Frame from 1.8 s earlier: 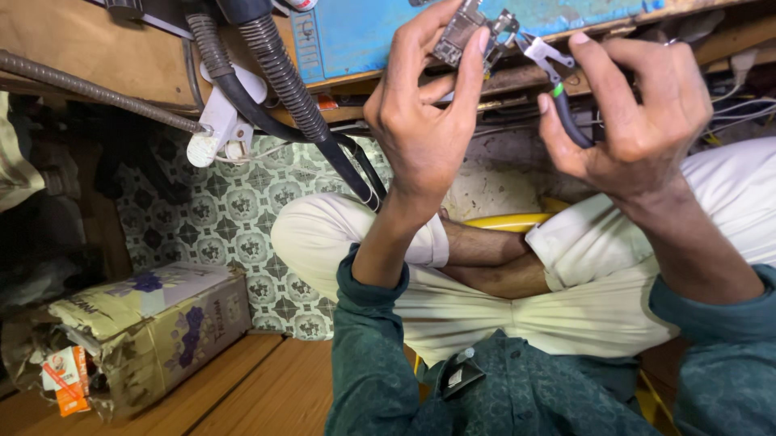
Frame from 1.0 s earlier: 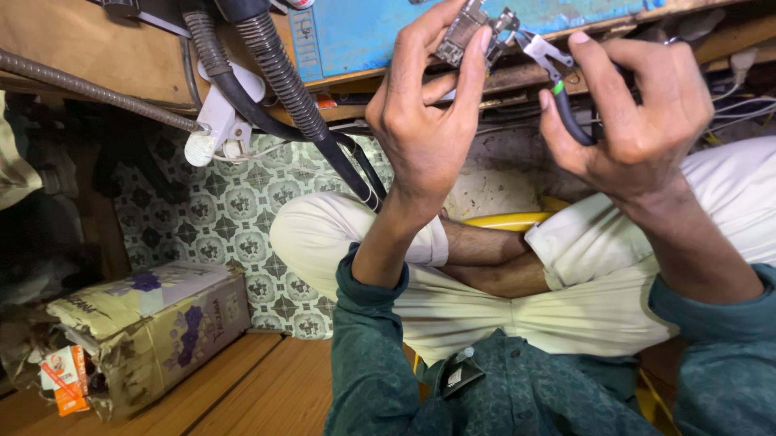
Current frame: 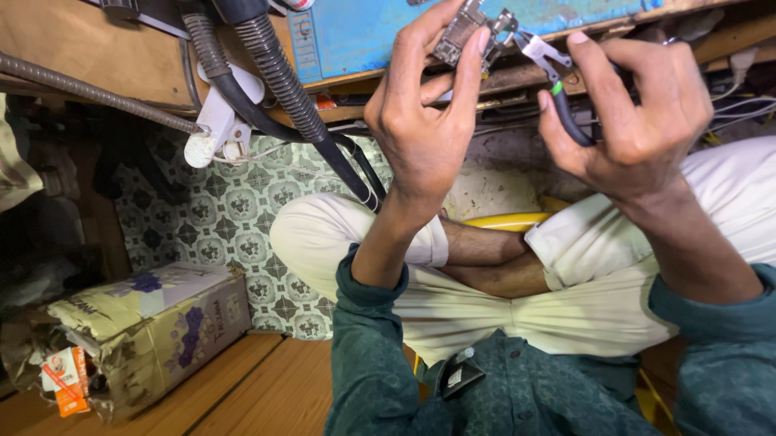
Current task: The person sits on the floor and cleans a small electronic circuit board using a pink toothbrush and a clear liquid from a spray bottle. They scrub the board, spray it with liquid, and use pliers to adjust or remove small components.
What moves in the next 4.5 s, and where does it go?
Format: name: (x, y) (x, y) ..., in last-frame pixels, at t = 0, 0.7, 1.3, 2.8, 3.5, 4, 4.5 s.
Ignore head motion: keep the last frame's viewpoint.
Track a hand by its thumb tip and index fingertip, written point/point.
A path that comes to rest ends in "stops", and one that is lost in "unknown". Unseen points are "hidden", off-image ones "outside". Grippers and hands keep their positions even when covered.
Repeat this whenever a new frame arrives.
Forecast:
small phone circuit board: (473, 33) (462, 32) (473, 53) (507, 69) (500, 60) stops
cutting pliers with black and green handles: (559, 76) (609, 74) (577, 66) (623, 56) (562, 83) (552, 82) (550, 84)
left hand: (480, 39)/(456, 13) (448, 31)/(430, 14) (487, 47)/(485, 11) (505, 59)/(498, 16) (494, 45)/(482, 28) (493, 44)/(487, 34) (496, 45)/(502, 54)
right hand: (564, 95)/(581, 45) (576, 107)/(623, 38) (562, 90)/(591, 31) (589, 90)/(607, 32) (542, 109)/(567, 50) (547, 108)/(562, 52) (545, 103)/(562, 51)

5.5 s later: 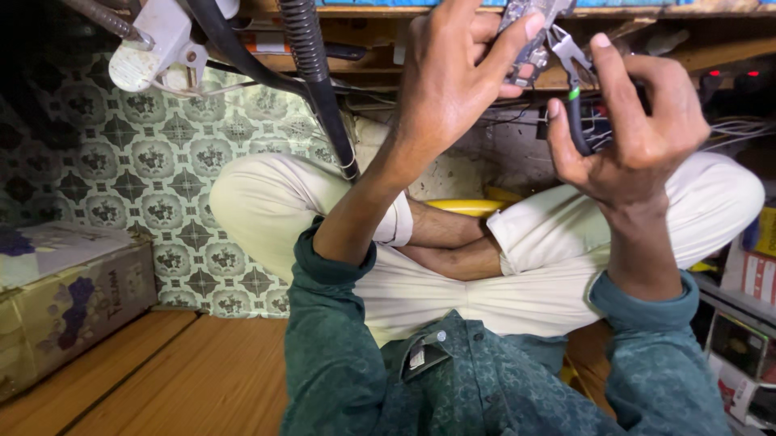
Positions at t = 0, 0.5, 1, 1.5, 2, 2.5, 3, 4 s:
small phone circuit board: (530, 36) (525, 21) (522, 26) (533, 33) stops
right hand: (571, 103)/(602, 46) (561, 92)/(593, 36) (565, 83)/(593, 25) (571, 97)/(598, 49) (575, 98)/(599, 54) (577, 99)/(608, 50) (575, 101)/(606, 52) (582, 109)/(602, 51)

